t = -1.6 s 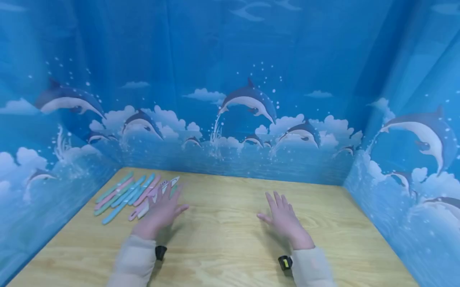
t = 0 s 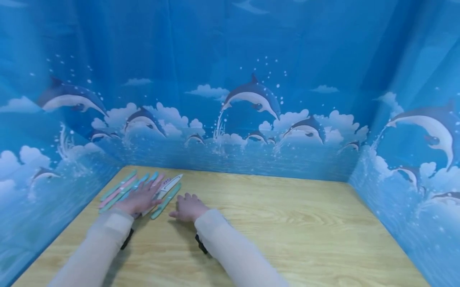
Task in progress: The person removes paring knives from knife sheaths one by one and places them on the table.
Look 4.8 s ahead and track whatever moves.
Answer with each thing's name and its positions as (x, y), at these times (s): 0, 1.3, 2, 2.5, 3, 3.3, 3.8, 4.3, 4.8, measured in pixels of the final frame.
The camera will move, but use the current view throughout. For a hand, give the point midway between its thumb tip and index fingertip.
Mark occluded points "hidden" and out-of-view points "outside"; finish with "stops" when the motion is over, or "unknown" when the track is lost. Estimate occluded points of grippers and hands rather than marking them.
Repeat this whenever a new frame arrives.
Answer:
mint green paring knife: (162, 206) (161, 209) (187, 199) (200, 200) (205, 201) (214, 198) (238, 201) (248, 206) (253, 207)
mint green knife sheath: (175, 191) (175, 189) (183, 190) (195, 197) (196, 199) (205, 198) (226, 201) (234, 207) (240, 208)
left hand: (165, 188) (156, 196) (173, 195) (191, 198) (195, 202) (203, 202) (225, 207) (236, 211) (243, 210)
right hand: (172, 205) (165, 204) (189, 204) (203, 204) (211, 206) (220, 204) (242, 206) (249, 210) (252, 210)

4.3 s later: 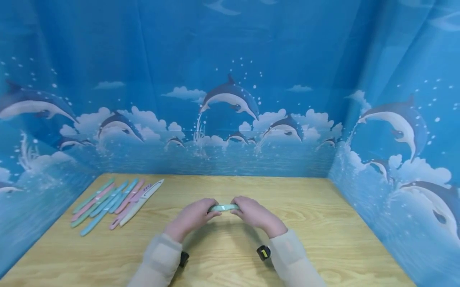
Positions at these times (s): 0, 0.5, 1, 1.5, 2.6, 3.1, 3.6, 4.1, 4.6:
right hand: (231, 211) (234, 211) (234, 210) (235, 210) (235, 210) (236, 210) (238, 210) stops

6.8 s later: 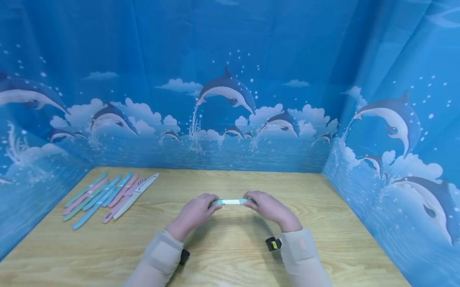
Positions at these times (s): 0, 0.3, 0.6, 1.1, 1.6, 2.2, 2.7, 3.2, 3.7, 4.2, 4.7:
mint green paring knife: (239, 202) (240, 202) (250, 195) (276, 181) (289, 176) (286, 189) (283, 193) stops
mint green knife sheath: (216, 203) (216, 203) (211, 196) (230, 186) (252, 181) (261, 202) stops
left hand: (219, 206) (219, 206) (213, 199) (229, 187) (250, 184) (259, 196) (258, 196) (260, 196) (259, 194) (226, 171) (172, 178)
right hand: (243, 204) (244, 204) (253, 197) (281, 185) (292, 184) (287, 196) (286, 199) stops

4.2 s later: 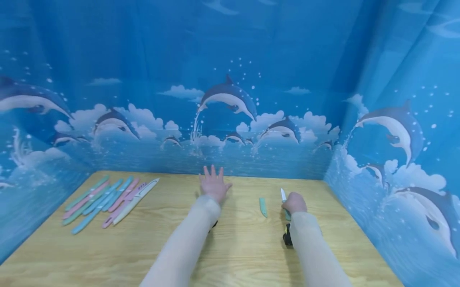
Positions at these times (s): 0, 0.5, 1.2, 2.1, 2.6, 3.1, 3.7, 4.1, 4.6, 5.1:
white-handled paring knife: (132, 203) (132, 203) (132, 203) (139, 202) (144, 199) (151, 194) (190, 193) (208, 198) (216, 205) (219, 208)
white shark-pattern knife sheath: (147, 188) (147, 188) (147, 188) (151, 188) (158, 189) (168, 186) (211, 187) (224, 196) (229, 203) (232, 207)
left hand: (226, 176) (173, 183) (139, 200) (134, 210) (140, 207) (149, 197) (191, 195) (208, 200) (216, 207) (219, 211)
right hand: (286, 207) (285, 207) (286, 207) (285, 207) (285, 207) (280, 190) (241, 188) (225, 194) (223, 203) (226, 209)

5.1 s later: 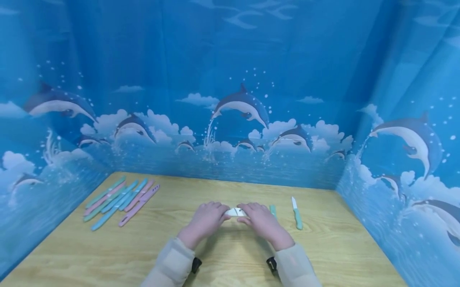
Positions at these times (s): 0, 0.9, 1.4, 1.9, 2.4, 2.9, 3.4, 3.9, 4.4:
white-handled paring knife: (230, 212) (234, 215) (235, 215) (235, 215) stops
white shark-pattern knife sheath: (242, 212) (246, 215) (247, 215) stops

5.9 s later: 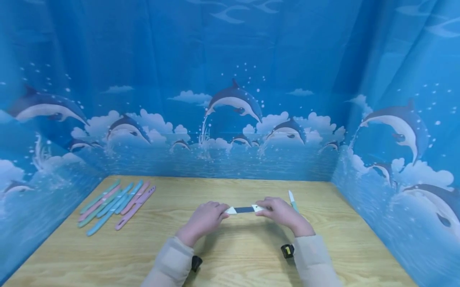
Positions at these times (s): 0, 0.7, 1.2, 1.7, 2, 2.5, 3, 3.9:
white-handled paring knife: (234, 210) (234, 209) (233, 208) (233, 208) (233, 208) (232, 207) (226, 199) (232, 194)
white shark-pattern knife sheath: (260, 208) (260, 206) (261, 206) (263, 206) (263, 206) (265, 205) (276, 198) (259, 196)
left hand: (228, 212) (228, 211) (227, 210) (227, 210) (227, 210) (226, 209) (219, 206) (230, 203)
right hand: (254, 209) (255, 207) (256, 206) (258, 205) (259, 205) (261, 204) (272, 197) (258, 195)

